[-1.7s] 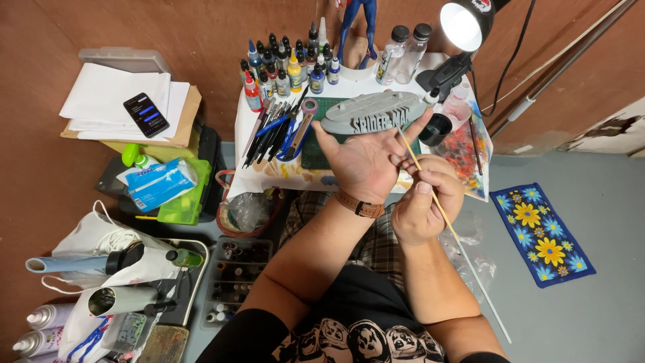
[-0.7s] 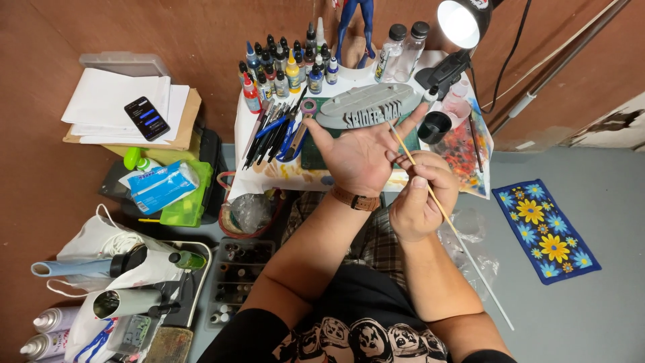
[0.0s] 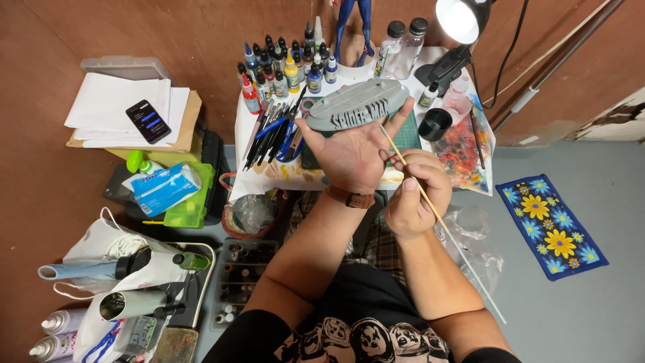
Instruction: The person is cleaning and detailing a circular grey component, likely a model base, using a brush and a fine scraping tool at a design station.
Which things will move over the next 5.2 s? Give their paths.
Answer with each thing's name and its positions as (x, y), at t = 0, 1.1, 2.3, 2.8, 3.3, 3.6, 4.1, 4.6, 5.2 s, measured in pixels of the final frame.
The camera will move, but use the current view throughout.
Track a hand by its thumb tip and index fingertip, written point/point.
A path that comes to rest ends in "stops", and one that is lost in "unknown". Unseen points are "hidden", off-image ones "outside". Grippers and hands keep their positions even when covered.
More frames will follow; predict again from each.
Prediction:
grey oval Spider-Man model base: (357, 105) (359, 107) (360, 106) (333, 111) (304, 176) (307, 199) (267, 222) (248, 227) (239, 227)
long wooden-handled paintbrush: (437, 216) (432, 215) (437, 214) (489, 203) (481, 161) (481, 143) (465, 159) (460, 147) (460, 147)
left hand: (295, 125)/(387, 136) (297, 123)/(363, 106) (299, 120)/(381, 123) (275, 125)/(328, 84) (257, 178)/(297, 150) (258, 198)/(301, 171) (224, 224)/(258, 197) (204, 231)/(240, 198) (196, 233)/(234, 200)
right hand: (411, 180)/(412, 170) (409, 178)/(404, 169) (414, 174)/(410, 168) (469, 174)/(463, 168) (478, 169)/(491, 190) (468, 139)/(484, 152) (453, 132)/(466, 147) (309, 133)/(309, 127) (288, 123)/(275, 120)

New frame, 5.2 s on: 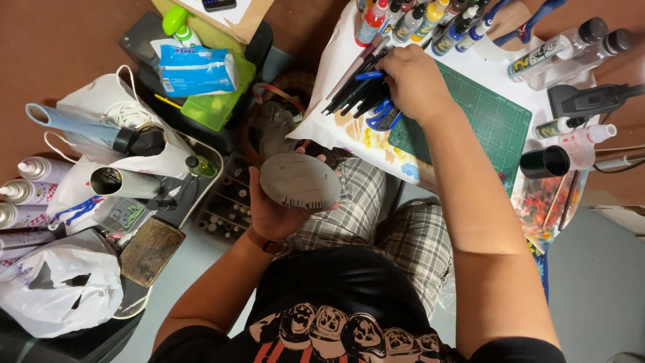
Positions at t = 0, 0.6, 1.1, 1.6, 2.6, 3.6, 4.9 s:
grey oval Spider-Man model base: (299, 182) (304, 176) (299, 176) (302, 174) (334, 123) (523, 150) (498, 137)
blue-handled nippers: (377, 76) (428, 122) (412, 126) (412, 126) (412, 126) (412, 126) hidden
black fine-tipped tweezers: hidden hidden hidden hidden (437, 71) (589, 243) (535, 238)
left hand: (251, 169)/(303, 147) (253, 161)/(307, 142) (250, 160)/(301, 141) (250, 159)/(304, 140) (271, 116)/(334, 93) (458, 120)/(546, 107) (423, 118)/(528, 112)
right hand: (392, 78)/(380, 66) (426, 111)/(424, 106) (409, 111)/(407, 106) (380, 101)/(384, 101) (448, 68)/(443, 66) (606, 263)/(602, 252) (528, 239)/(530, 222)

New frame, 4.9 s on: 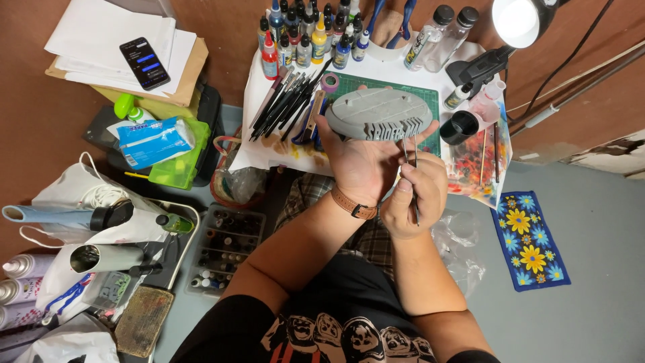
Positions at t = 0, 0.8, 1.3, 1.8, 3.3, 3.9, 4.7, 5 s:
black fine-tipped tweezers: (412, 179) (410, 181) (410, 181) (408, 179) (416, 181) (432, 194) (418, 193) (430, 201)
left hand: (313, 116)/(395, 88) (314, 117)/(388, 90) (313, 116)/(391, 91) (314, 116)/(366, 85) (315, 117)/(361, 84) (315, 133)/(347, 71) (312, 126)/(344, 79) (305, 110)/(358, 82)
right hand: (407, 182)/(405, 168) (406, 183)/(403, 172) (407, 183)/(403, 172) (404, 183)/(401, 169) (412, 179)/(417, 168) (420, 185)/(426, 180) (407, 183)/(417, 178) (416, 191)/(423, 183)

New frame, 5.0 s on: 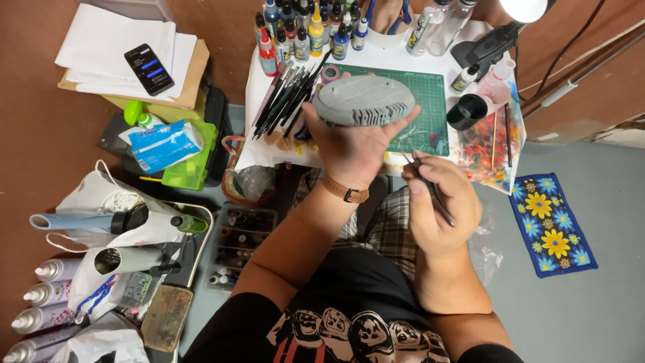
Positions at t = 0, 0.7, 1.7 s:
left hand: (301, 104)/(352, 71) (315, 105)/(360, 77) (318, 115)/(347, 71)
right hand: (415, 179)/(423, 171) (419, 165)/(425, 161) (418, 167)/(423, 166)

